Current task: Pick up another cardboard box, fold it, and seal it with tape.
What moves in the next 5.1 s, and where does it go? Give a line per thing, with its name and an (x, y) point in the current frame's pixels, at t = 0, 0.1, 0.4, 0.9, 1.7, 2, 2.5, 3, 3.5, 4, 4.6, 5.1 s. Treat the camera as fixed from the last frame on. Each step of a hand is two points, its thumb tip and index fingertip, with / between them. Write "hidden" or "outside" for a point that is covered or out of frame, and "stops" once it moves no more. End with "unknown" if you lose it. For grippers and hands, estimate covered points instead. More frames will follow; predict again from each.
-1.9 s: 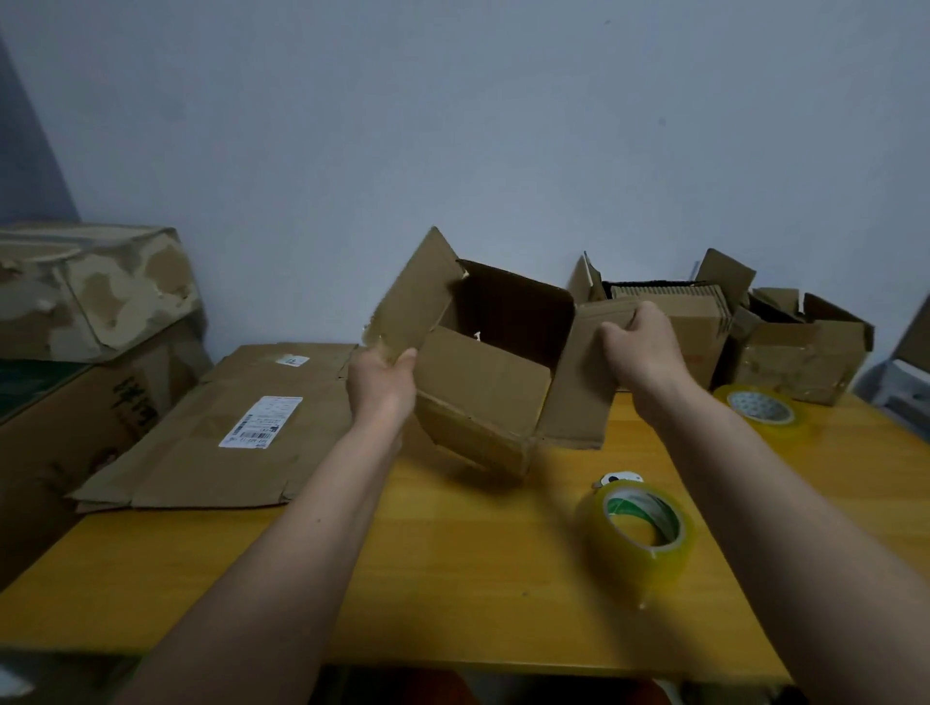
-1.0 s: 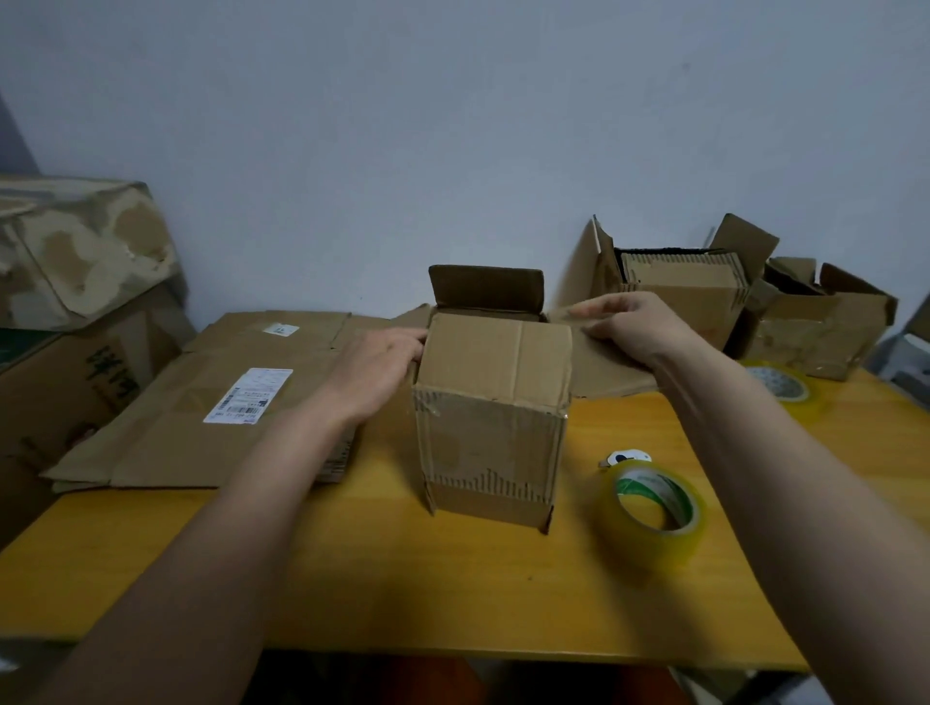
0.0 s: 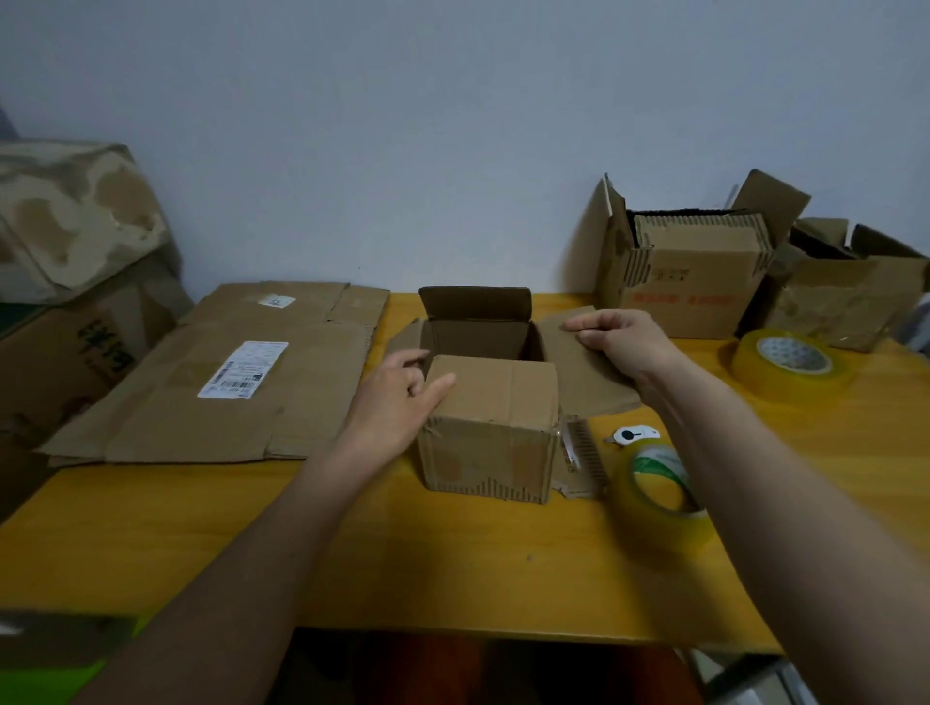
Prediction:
left hand: (449, 377)/(420, 413) (449, 383)/(420, 422) (441, 377)/(425, 413) (442, 388)/(424, 333) (446, 391)/(434, 348) (454, 391)/(432, 342) (487, 377)/(410, 320) (509, 421)/(481, 349) (509, 441)/(469, 355) (438, 469)/(485, 347) (552, 444)/(525, 351) (593, 441)/(560, 353)
right hand: (580, 330)/(561, 329) (581, 328)/(563, 329) (547, 360)/(559, 327) (529, 408)/(525, 353) (481, 353)/(495, 282) (486, 372)/(498, 333) (488, 373)/(498, 337) (565, 323)/(592, 283) (499, 391)/(496, 368) (522, 375)/(503, 364) (551, 346)/(548, 336) (577, 362)/(564, 341)

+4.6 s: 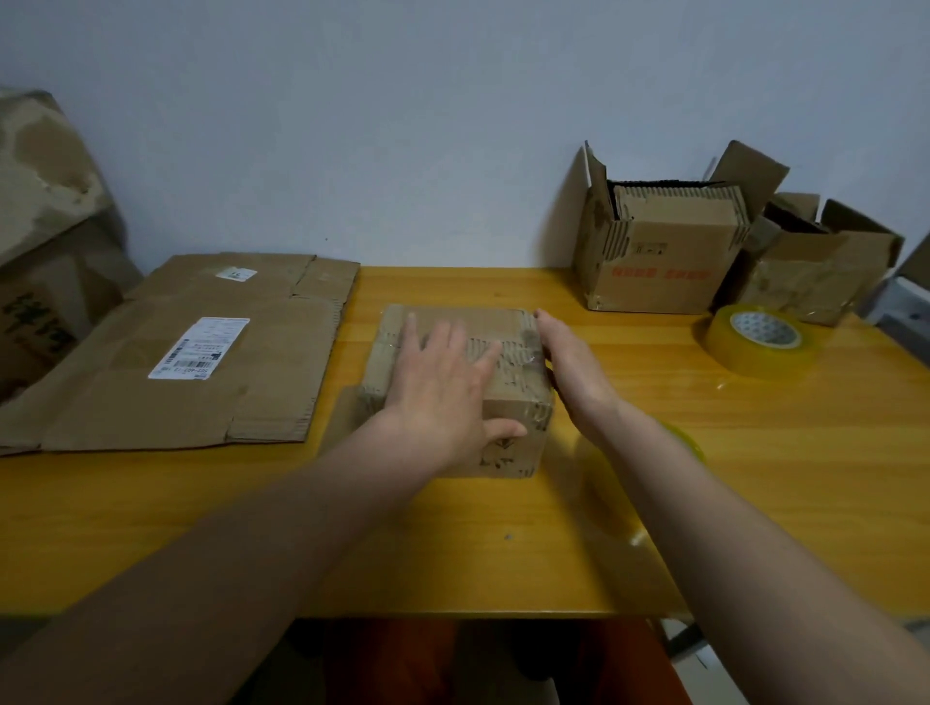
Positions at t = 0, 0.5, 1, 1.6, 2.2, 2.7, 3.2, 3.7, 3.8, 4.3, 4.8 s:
small brown cardboard box: (459, 387) (466, 384) (466, 382) (479, 390) stops
yellowish tape roll with green core: (648, 472) (648, 472) (654, 476) (581, 335) (531, 274) (518, 286) (466, 294) (469, 297) (471, 298) (468, 299) (523, 293)
left hand: (532, 421)/(504, 325) (574, 417)/(540, 327) (569, 409)/(544, 323) (528, 325)/(519, 306) (463, 295)/(465, 301) (385, 310)/(394, 312) (355, 341)/(377, 350) (379, 344)/(375, 382) (384, 360)/(369, 387) (470, 405)/(407, 309) (482, 412)/(408, 311)
right hand: (531, 320)/(527, 310) (557, 336)/(544, 315) (619, 496)/(634, 484) (553, 350)/(544, 314) (549, 294)/(584, 245) (553, 294)/(556, 264) (511, 284)/(513, 272) (504, 299)/(509, 267) (504, 299)/(514, 264) (500, 298)/(507, 279) (548, 297)/(551, 281)

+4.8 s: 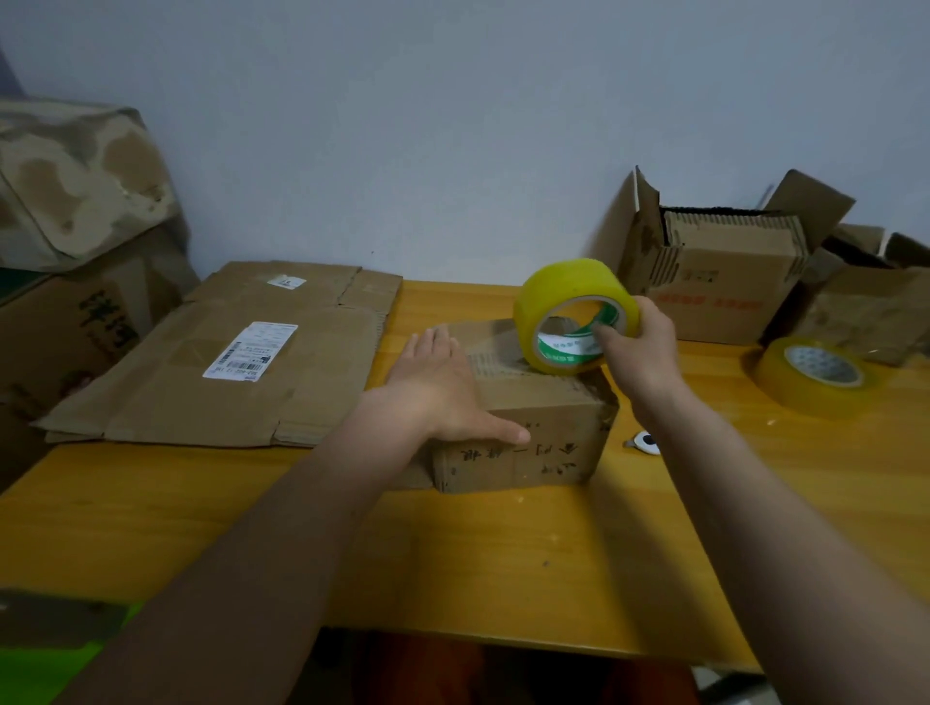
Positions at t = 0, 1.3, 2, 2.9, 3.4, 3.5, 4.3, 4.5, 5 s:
small brown cardboard box: (519, 404) (526, 397) (511, 344) (526, 342) stops
yellowish tape roll with green core: (575, 317) (647, 383) (568, 414) (571, 462) stops
small white box cutter: (648, 443) (648, 443) hidden (650, 442) (626, 377) (603, 367) (629, 445) stops
left hand: (528, 434)/(456, 328) (557, 408)/(490, 316) (506, 367)/(550, 327) (566, 404)/(548, 327) (557, 387)/(498, 295) (540, 379)/(463, 346) (538, 396)/(536, 403) stops
right hand: (599, 322)/(603, 306) (682, 390)/(681, 365) (568, 418)/(561, 393) (645, 420)/(636, 419) (609, 387)/(599, 367) (588, 375)/(576, 353) (618, 454)/(625, 437) (590, 368)/(608, 349) (572, 340)/(584, 328)

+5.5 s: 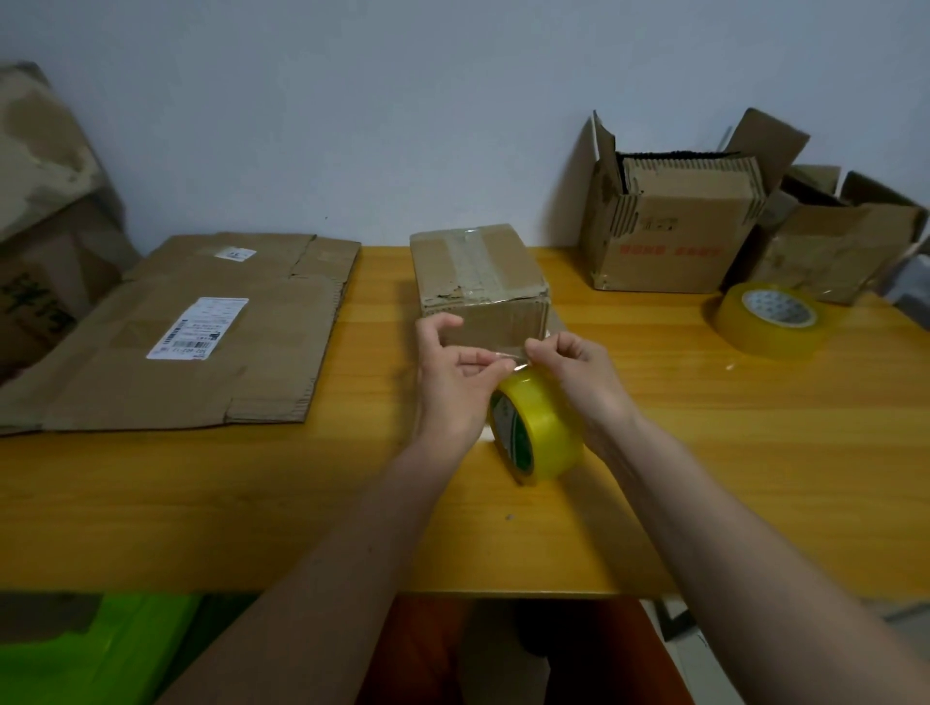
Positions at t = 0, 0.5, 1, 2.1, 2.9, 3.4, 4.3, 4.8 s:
small brown cardboard box: (480, 294) (480, 294) (483, 304) (460, 339) (456, 334) (459, 332) stops
yellowish tape roll with green core: (535, 423) (536, 417) (602, 468) (635, 463) stops
left hand: (511, 360)/(468, 323) (512, 353)/(515, 350) (456, 319)/(463, 273) (461, 373)/(439, 317) (443, 353)/(446, 332) (441, 354)/(445, 331) (473, 378)/(458, 329) (536, 437)/(546, 386)
right hand: (523, 343)/(528, 360) (525, 352)/(521, 348) (557, 456)/(562, 390) (491, 371)/(492, 306) (456, 317)/(430, 318) (451, 275)/(442, 261) (468, 263)/(468, 244) (609, 377)/(597, 364)

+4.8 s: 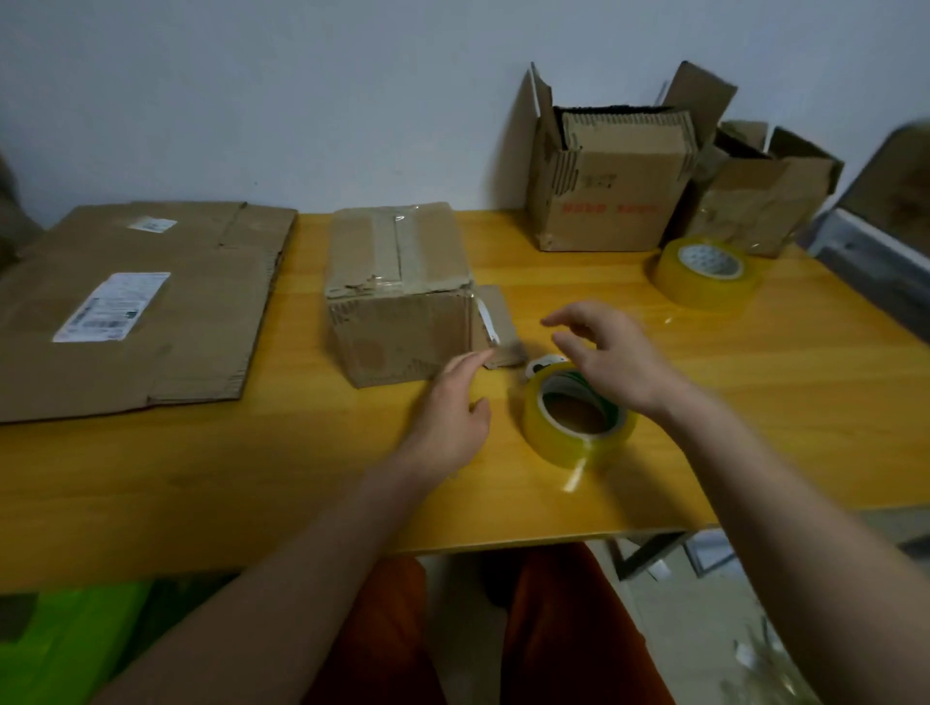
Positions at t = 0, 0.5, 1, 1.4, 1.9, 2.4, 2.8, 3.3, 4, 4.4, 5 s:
small brown cardboard box: (401, 294) (401, 294) (401, 294) (401, 294) (401, 294) (401, 294) (401, 294) (401, 294) (401, 294) (383, 275) (418, 263)
yellowish tape roll with green core: (578, 414) (573, 415) (548, 376) (493, 363) (479, 298) (522, 306) (540, 303) (544, 280) (533, 297) (481, 313) (451, 363)
left hand: (482, 398)/(490, 347) (511, 391)/(528, 377) (498, 375)/(497, 375) (432, 347)/(432, 349) (385, 314)/(393, 316) (322, 318)/(321, 315) (293, 302)/(292, 309) (297, 283)/(298, 286) (324, 301)/(312, 313) (348, 234)/(316, 237) (422, 275)/(401, 240)
right hand: (549, 333)/(538, 322) (544, 472)/(546, 415) (558, 432)/(541, 393) (497, 424)/(498, 386) (476, 323)/(498, 281) (560, 312)/(564, 239) (574, 313)/(572, 261) (582, 268)/(565, 204) (561, 288)/(551, 236) (477, 313)/(491, 276) (434, 339)/(441, 350)

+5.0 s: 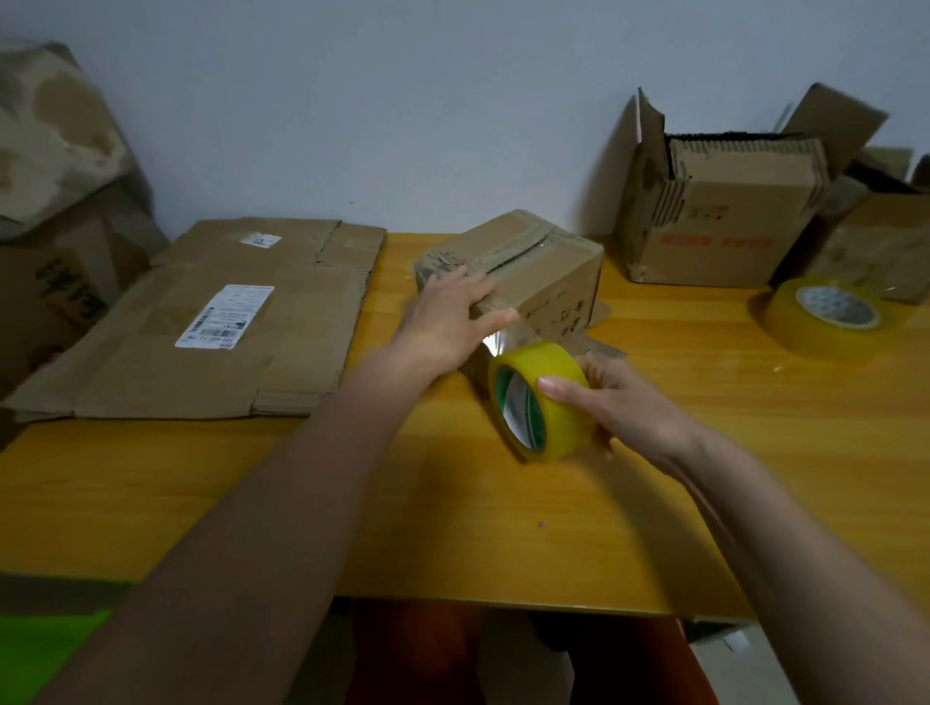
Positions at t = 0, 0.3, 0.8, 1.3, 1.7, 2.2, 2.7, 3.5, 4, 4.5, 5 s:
small brown cardboard box: (513, 295) (532, 294) (548, 300) (576, 309) (562, 312) (562, 312) (562, 312) (562, 312) (554, 312) stops
yellowish tape roll with green core: (542, 403) (536, 416) (521, 406) (500, 411) (510, 416) (541, 412) (509, 419) (510, 422) (504, 423) (505, 434) (509, 444)
small white box cutter: (636, 419) (635, 420) (633, 423) (557, 310) (543, 305) (544, 305) (545, 311) (609, 400) (638, 441) stops
left hand: (517, 308)/(495, 270) (524, 308)/(507, 267) (536, 338)/(515, 270) (540, 349)/(506, 239) (504, 345)/(500, 350) (516, 352)/(505, 342) (503, 358)/(500, 343) (507, 359)/(493, 342) (514, 362)/(476, 326) (501, 365)/(466, 334) (493, 375)/(492, 342)
right hand: (536, 383)/(536, 391) (535, 389)/(536, 410) (633, 424)/(623, 409) (551, 317)/(539, 304) (538, 310)/(537, 302) (540, 308)/(545, 304) (543, 316)/(537, 303) (607, 402)/(607, 385) (511, 321)/(503, 289) (499, 361)/(503, 367) (510, 374)/(506, 381)

